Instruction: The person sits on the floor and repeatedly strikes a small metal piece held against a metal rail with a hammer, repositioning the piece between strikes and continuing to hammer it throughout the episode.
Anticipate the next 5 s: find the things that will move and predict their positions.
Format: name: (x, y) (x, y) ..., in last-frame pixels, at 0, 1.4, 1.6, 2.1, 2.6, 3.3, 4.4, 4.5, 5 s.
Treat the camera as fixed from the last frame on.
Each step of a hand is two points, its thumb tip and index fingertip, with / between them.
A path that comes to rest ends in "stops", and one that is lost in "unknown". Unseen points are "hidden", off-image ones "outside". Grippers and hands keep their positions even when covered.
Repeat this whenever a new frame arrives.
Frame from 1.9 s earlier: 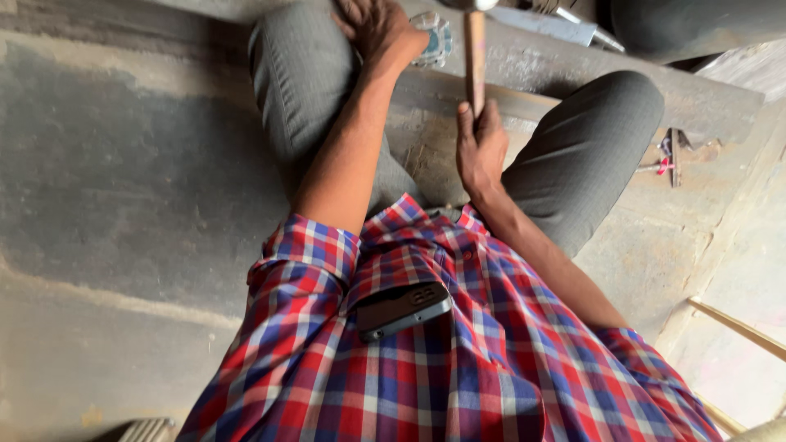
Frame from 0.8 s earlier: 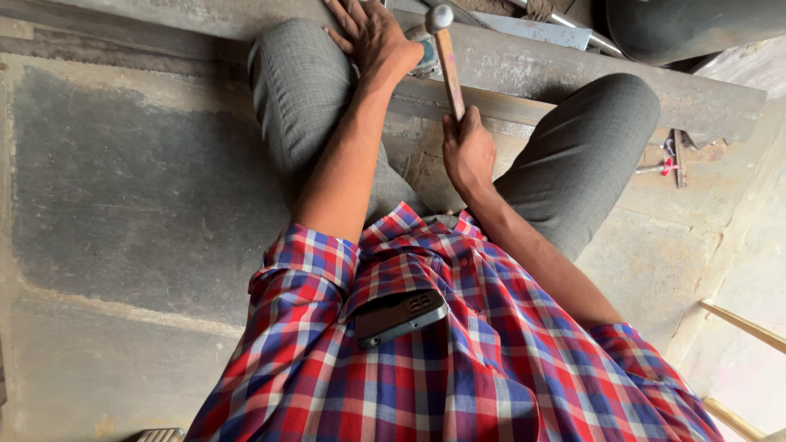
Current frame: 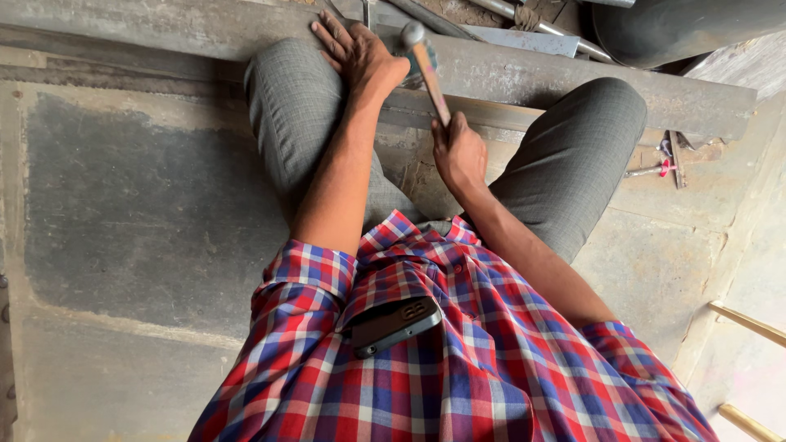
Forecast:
wooden-handled hammer: (427, 74) (447, 64) (429, 73) (447, 65) (443, 72) (431, 74) (449, 71) (436, 76) (456, 70)
small blue-grey metal plate: (409, 66) (409, 57) (409, 59) (400, 49) (402, 50) (405, 51) (408, 57) (406, 57) (416, 63)
left hand: (398, 62)/(347, 27) (400, 52)/(355, 20) (399, 50)/(361, 16) (399, 58)/(363, 31) (398, 49)/(347, 16) (397, 57)/(376, 30) (394, 54)/(344, 18) (396, 55)/(346, 18) (403, 64)/(353, 19)

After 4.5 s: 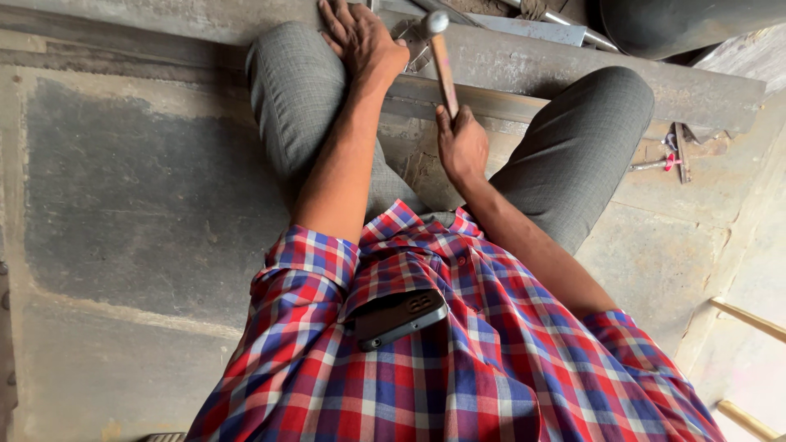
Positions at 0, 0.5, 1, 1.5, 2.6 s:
wooden-handled hammer: (442, 64) (463, 57) (452, 63) (431, 72) (442, 50)
small blue-grey metal plate: (411, 44) (421, 50) (422, 56) hidden (401, 36)
left hand: (401, 41)/(350, 3) (408, 52)/(358, 4) (409, 60)/(367, 12) (426, 45)/(377, 15) (407, 76)/(373, 26)
right hand: (439, 104)/(456, 122) (451, 100)/(458, 113) (446, 108)/(458, 116) (438, 125)/(451, 116) (427, 92)/(427, 106)

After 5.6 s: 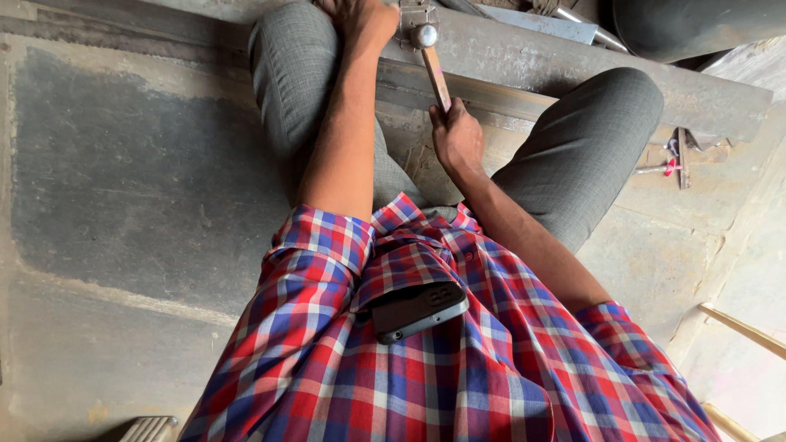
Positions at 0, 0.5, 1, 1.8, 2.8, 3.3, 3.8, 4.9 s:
wooden-handled hammer: (434, 68) (428, 68) (426, 70) (538, 67) (556, 115) (516, 116) (522, 121) (553, 128)
small blue-grey metal plate: (415, 22) (415, 24) (415, 26) (434, 45) (406, 39) stops
short steel chisel: hidden hidden hidden (437, 32) (387, 11) hidden hidden hidden
right hand: (434, 106)/(446, 114) (430, 104)/(446, 116) (428, 112)/(444, 117) (494, 72)/(484, 106) (529, 52)/(510, 81) (500, 50)/(499, 77) (503, 55)/(501, 80) (522, 61)/(505, 91)

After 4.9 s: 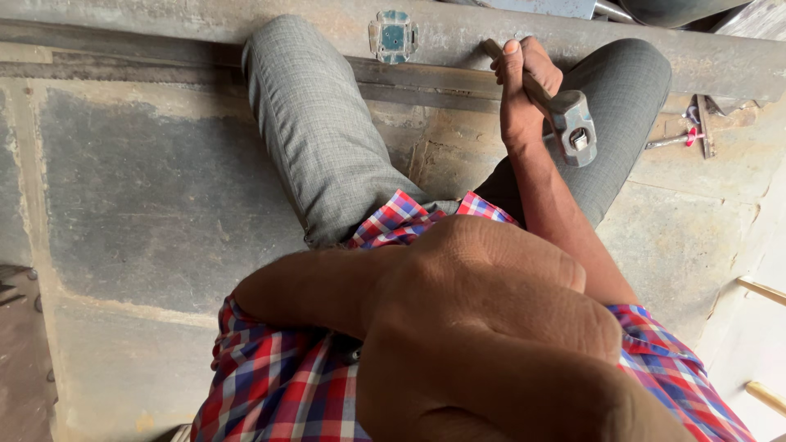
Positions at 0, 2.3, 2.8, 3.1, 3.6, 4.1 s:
wooden-handled hammer: (553, 108) (517, 107) (503, 109) (501, 103) (510, 150) (554, 85)
right hand: (512, 43)/(499, 75) (496, 37)/(502, 65) (490, 41)/(498, 72) (486, 39)/(496, 67) (470, 69)/(480, 91) (477, 48)/(464, 84)

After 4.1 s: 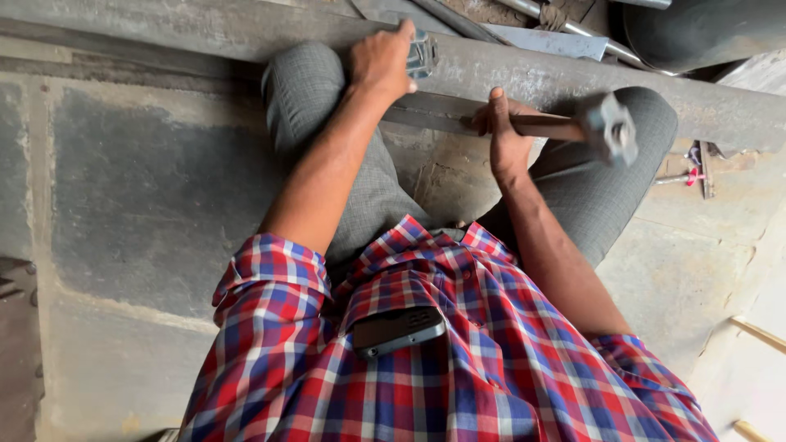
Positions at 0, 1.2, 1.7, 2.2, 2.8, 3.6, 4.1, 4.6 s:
wooden-handled hammer: (565, 128) (466, 93) (466, 96) (444, 97) (442, 86) (464, 82) (448, 96) (448, 93)
right hand: (497, 89)/(482, 119) (454, 123)/(465, 137) (451, 125)/(462, 139) (441, 134)/(453, 142) (439, 125)/(445, 133) (452, 120)/(464, 137) (445, 129)/(455, 139) (439, 129)/(447, 144)

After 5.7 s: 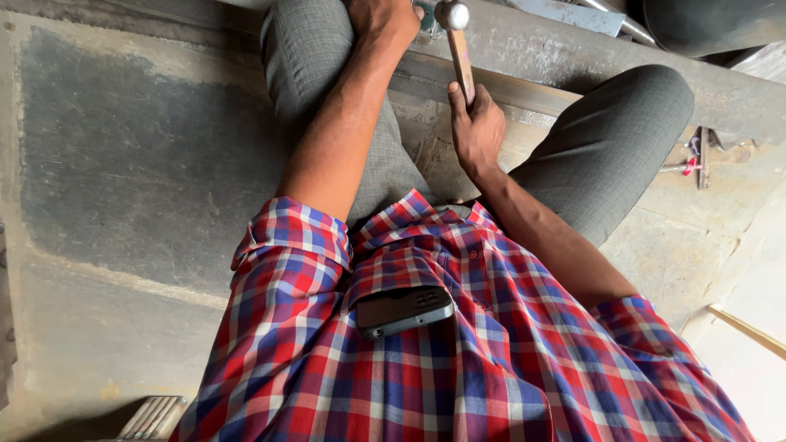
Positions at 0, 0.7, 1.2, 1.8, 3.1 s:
wooden-handled hammer: (459, 54) (458, 64) (489, 49) (460, 57) (431, 92)
left hand: (414, 10)/(396, 1) (424, 3)/outside (424, 9)/outside (428, 13)/(404, 2) outside
right hand: (451, 82)/(468, 111) (448, 93)/(454, 109) (472, 76)/(475, 95) (457, 83)/(472, 95) (444, 119)/(454, 114)

